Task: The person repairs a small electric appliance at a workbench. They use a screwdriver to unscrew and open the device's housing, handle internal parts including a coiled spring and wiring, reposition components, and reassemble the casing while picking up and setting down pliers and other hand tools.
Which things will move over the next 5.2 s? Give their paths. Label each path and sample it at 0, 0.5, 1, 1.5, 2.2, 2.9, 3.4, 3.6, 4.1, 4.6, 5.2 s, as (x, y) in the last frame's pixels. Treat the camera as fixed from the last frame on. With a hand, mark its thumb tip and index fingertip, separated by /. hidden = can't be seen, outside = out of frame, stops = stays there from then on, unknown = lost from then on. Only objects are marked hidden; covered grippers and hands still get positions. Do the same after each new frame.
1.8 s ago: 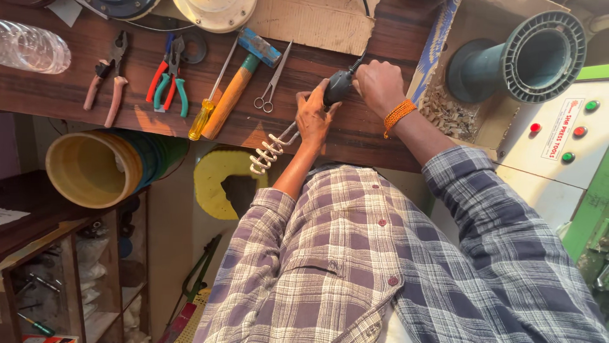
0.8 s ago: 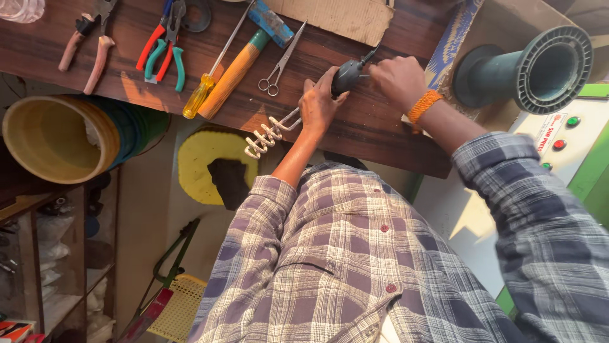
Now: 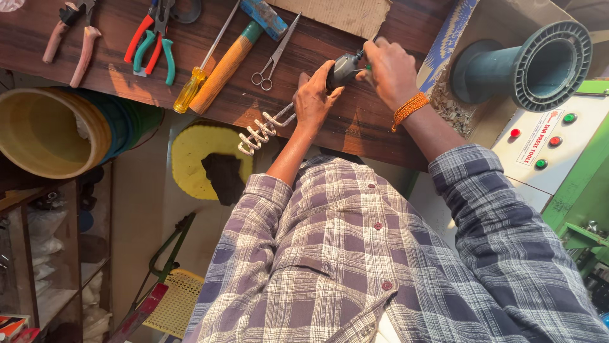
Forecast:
right hand: (359, 73)/(375, 58) (369, 69)/(373, 60) (362, 65)/(381, 70) (362, 80)/(378, 71) (367, 75)/(385, 74) (366, 75)/(385, 69) (371, 71)/(388, 67) (374, 72)/(394, 65) (369, 68)/(378, 63) (366, 74)/(374, 68) (367, 74)/(377, 69)

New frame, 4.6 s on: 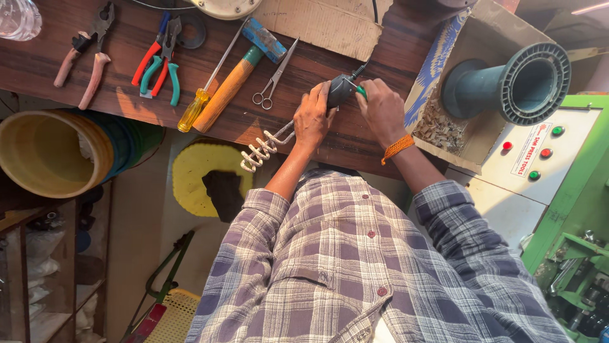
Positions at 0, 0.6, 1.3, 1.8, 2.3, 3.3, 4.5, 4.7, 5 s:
small green-handled screwdriver: (360, 90) (361, 91) (362, 87) (368, 93) (359, 86) (358, 76) stops
right hand: (355, 94)/(362, 88) (356, 94)/(365, 89) (361, 89)/(362, 88) (366, 92)/(367, 88) (358, 83)/(371, 84) (355, 79)/(372, 74) (358, 85)/(363, 61) (357, 76)/(374, 79) (355, 81)/(372, 71)

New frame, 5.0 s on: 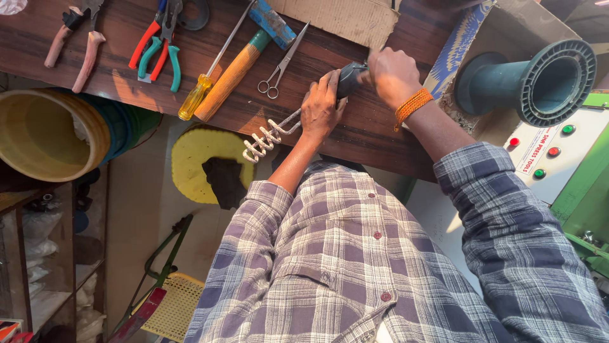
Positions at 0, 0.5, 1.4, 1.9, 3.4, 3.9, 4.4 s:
immersion heater with coil and dark plastic handle: (347, 81) (347, 81) (352, 81) (351, 84) (354, 83) (350, 97) (358, 93)
small green-handled screwdriver: (365, 67) (371, 68) hidden hidden (401, 115) (393, 103) (404, 114)
left hand: (343, 98)/(336, 69) (342, 98)/(335, 70) (348, 97)/(342, 68) (347, 102)/(342, 72) (352, 82)/(348, 75) (347, 78)/(364, 95) (356, 88)/(359, 82)
right hand: (360, 74)/(378, 65) (365, 63)/(380, 66) (365, 69)/(379, 71) (364, 69)/(372, 62) (406, 121)/(396, 118) (398, 109)/(399, 101) (402, 116)/(403, 112)

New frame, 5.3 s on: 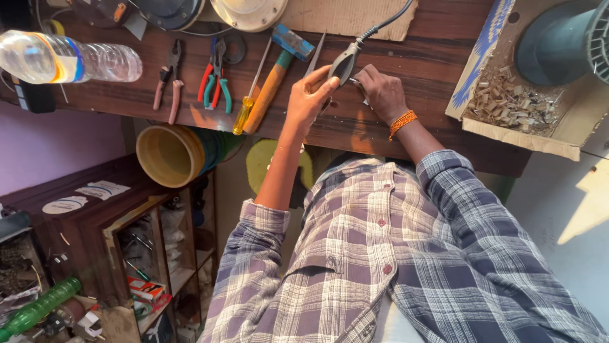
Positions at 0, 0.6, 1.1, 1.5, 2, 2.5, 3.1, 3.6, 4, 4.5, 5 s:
immersion heater with coil and dark plastic handle: (341, 70) (350, 55) (347, 42) (346, 62) (349, 67) (344, 74) (339, 79) (340, 94) (342, 89) (347, 82) (348, 82)
small green-handled screwdriver: (360, 84) outside (376, 32) (360, 76) (344, 79) hidden hidden hidden hidden hidden hidden
left hand: (335, 81)/(336, 69) (353, 71)/(342, 48) (352, 63)/(334, 26) (349, 80)/(332, 51) (350, 88)/(333, 54) (345, 96)/(331, 60) (341, 97)/(325, 63) (327, 109)/(319, 106) (331, 106)/(316, 102) (338, 95)/(331, 91) (343, 99)/(330, 92)
right hand: (357, 84)/(360, 81) outside outside (354, 80)/(354, 70) (345, 81)/(351, 79) (362, 75)/(375, 63) (358, 80)/(360, 80) (350, 83)/(366, 82) (348, 89)/(361, 85) (357, 81)/(372, 78) (358, 79)/(374, 74)

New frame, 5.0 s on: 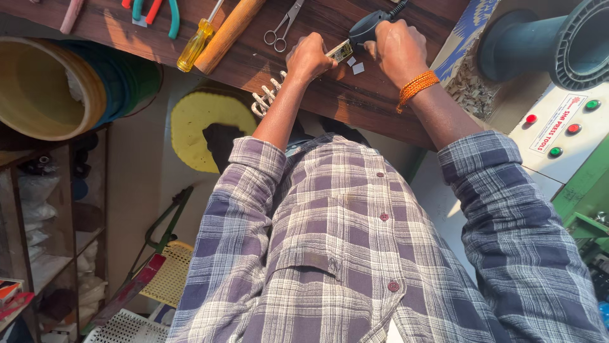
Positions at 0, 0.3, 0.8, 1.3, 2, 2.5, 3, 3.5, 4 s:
immersion heater with coil and dark plastic handle: (346, 47) (348, 46) (365, 35) (363, 26) (364, 32) stops
small green-handled screwdriver: hidden (368, 47) (370, 52) hidden hidden hidden (373, 34) hidden hidden
left hand: (337, 64)/(322, 53) (337, 65)/(326, 55) (356, 56)/(357, 19) (361, 52)/(357, 13) (363, 51)/(360, 13) (362, 51)/(359, 14) (362, 52)/(360, 15) (362, 52)/(360, 12) (361, 50)/(353, 22)
right hand: (366, 45)/(384, 43) (370, 46)/(388, 50) (374, 49)/(389, 54) (374, 43)/(377, 37) (372, 41)/(387, 36) (373, 26)/(384, 24) (370, 43)/(380, 20) (368, 36)/(384, 30) (365, 31)/(385, 29)

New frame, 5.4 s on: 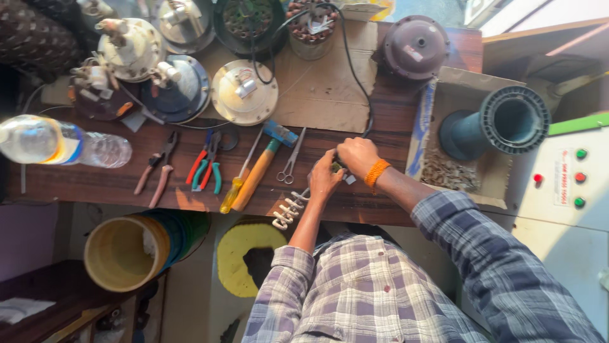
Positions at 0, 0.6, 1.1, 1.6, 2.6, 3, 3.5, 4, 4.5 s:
immersion heater with coil and dark plastic handle: (338, 162) (344, 167) (351, 162) (350, 159) (340, 146) (334, 147) (335, 152) (330, 152) (330, 152)
small green-handled screwdriver: hidden hidden (375, 171) (392, 204) (385, 208) (388, 211) (396, 211) stops
left hand: (344, 169)/(336, 151) (349, 177)/(340, 158) (359, 178)/(343, 153) (356, 168)/(343, 152) (340, 147)/(340, 142) (330, 139)/(328, 142) (331, 133)/(333, 146) (321, 132)/(326, 141) (320, 133)/(328, 144)
right hand: (345, 159)/(346, 157) (357, 169)/(358, 160) (371, 166)/(380, 173) (395, 199)/(392, 211) (389, 207)/(386, 217) (392, 210)/(388, 219) (400, 208)/(395, 218) stops

